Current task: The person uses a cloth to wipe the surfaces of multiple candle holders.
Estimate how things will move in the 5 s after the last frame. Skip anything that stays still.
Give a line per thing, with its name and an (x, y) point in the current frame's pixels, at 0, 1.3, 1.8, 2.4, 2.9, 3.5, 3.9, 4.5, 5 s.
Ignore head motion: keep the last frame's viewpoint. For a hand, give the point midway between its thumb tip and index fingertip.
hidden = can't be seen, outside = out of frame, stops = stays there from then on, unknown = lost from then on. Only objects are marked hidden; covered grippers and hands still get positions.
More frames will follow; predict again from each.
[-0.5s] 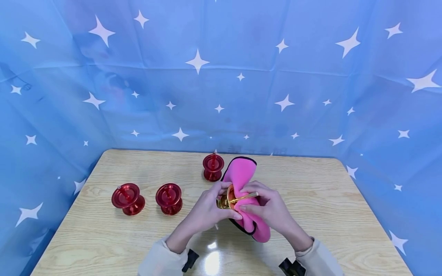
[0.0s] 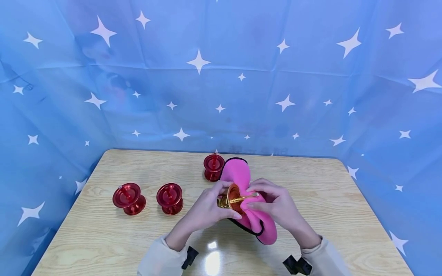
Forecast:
pink cloth with black trim: (249, 199) (240, 195) (238, 197) (251, 193) (237, 203) (222, 185) (234, 209) (236, 213) (237, 220)
gold candle holder: (229, 199) (227, 204) (225, 207) (219, 194) (218, 190) (223, 203) (217, 192) stops
left hand: (243, 199) (237, 197) (239, 200) (227, 190) (227, 187) (233, 200) (226, 191) (224, 185) (230, 189)
right hand: (252, 199) (242, 202) (247, 207) (264, 185) (241, 196) (240, 197) (235, 199) (240, 193) (240, 196)

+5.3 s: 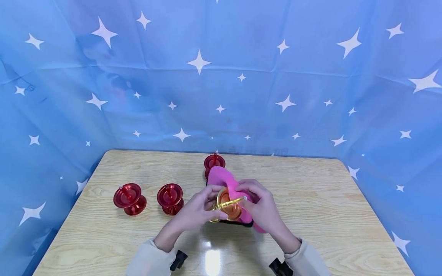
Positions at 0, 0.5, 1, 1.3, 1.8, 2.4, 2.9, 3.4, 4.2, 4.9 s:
pink cloth with black trim: (233, 189) (234, 219) (237, 201) (235, 220) (235, 220) (230, 189) (238, 210) (234, 220) (237, 217) (233, 202)
gold candle holder: (224, 205) (218, 191) (224, 204) (219, 191) (219, 191) (225, 205) (221, 206) (218, 199) (219, 195) (208, 193)
left hand: (232, 201) (225, 190) (231, 198) (223, 186) (226, 187) (231, 203) (228, 203) (222, 192) (227, 193) (212, 182)

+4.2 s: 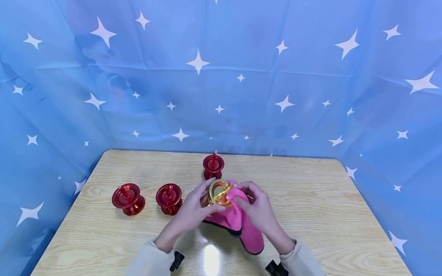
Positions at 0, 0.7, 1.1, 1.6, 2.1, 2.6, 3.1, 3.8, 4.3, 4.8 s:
pink cloth with black trim: (236, 217) (232, 202) (229, 212) (231, 212) (231, 212) (232, 211) (232, 211) (230, 213) (233, 198) (232, 217)
gold candle holder: (218, 195) (207, 193) (211, 193) (218, 193) (219, 191) (217, 190) (216, 191) (219, 191) (218, 194) (221, 195)
left hand: (226, 193) (211, 182) (212, 180) (223, 196) (222, 196) (220, 195) (221, 197) (222, 195) (223, 200) (221, 201)

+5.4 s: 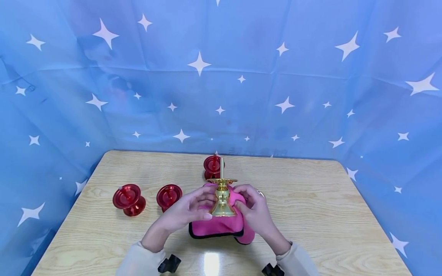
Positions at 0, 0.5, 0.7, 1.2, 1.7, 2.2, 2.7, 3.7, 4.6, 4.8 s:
pink cloth with black trim: (230, 221) (233, 216) (234, 215) (233, 204) (234, 202) (235, 217) (235, 214) (237, 205) (236, 209) (235, 212)

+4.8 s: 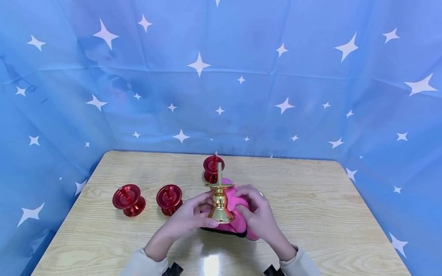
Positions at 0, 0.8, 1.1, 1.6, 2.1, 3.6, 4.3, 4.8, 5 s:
pink cloth with black trim: (235, 212) (234, 222) (235, 209) (236, 213) (232, 213) (296, 224) (299, 213) stops
gold candle holder: (220, 202) (220, 205) (219, 203) (221, 205) (218, 210) (210, 201) stops
left hand: (224, 206) (222, 209) (222, 206) (220, 206) (218, 195) (213, 197) (186, 182) (171, 194) (172, 197)
right hand: (241, 203) (240, 205) (242, 204) (241, 205) (238, 210) (319, 211) (320, 203) stops

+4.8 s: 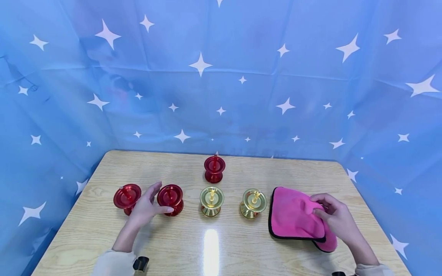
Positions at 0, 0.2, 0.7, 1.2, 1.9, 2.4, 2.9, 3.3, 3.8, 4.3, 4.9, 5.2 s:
pink cloth with black trim: (298, 216) (298, 216) (299, 213) (299, 185) (245, 196) (237, 203) (238, 205) (236, 205) (235, 206) (241, 211) (243, 211) (238, 210)
red candle holder: (171, 199) (170, 199) (170, 199) (180, 197) (223, 211) (220, 211) (223, 211) (224, 214) (223, 215) stops
left hand: (172, 194) (172, 196) (174, 196) (184, 192) (232, 202) (232, 205) (234, 208) (235, 210) (237, 212) (237, 214) (232, 210) (231, 211)
right hand: (318, 206) (318, 205) (319, 202) (328, 180) (260, 199) (241, 212) (241, 206) (238, 208) (237, 210) (244, 208) (248, 203) (238, 212)

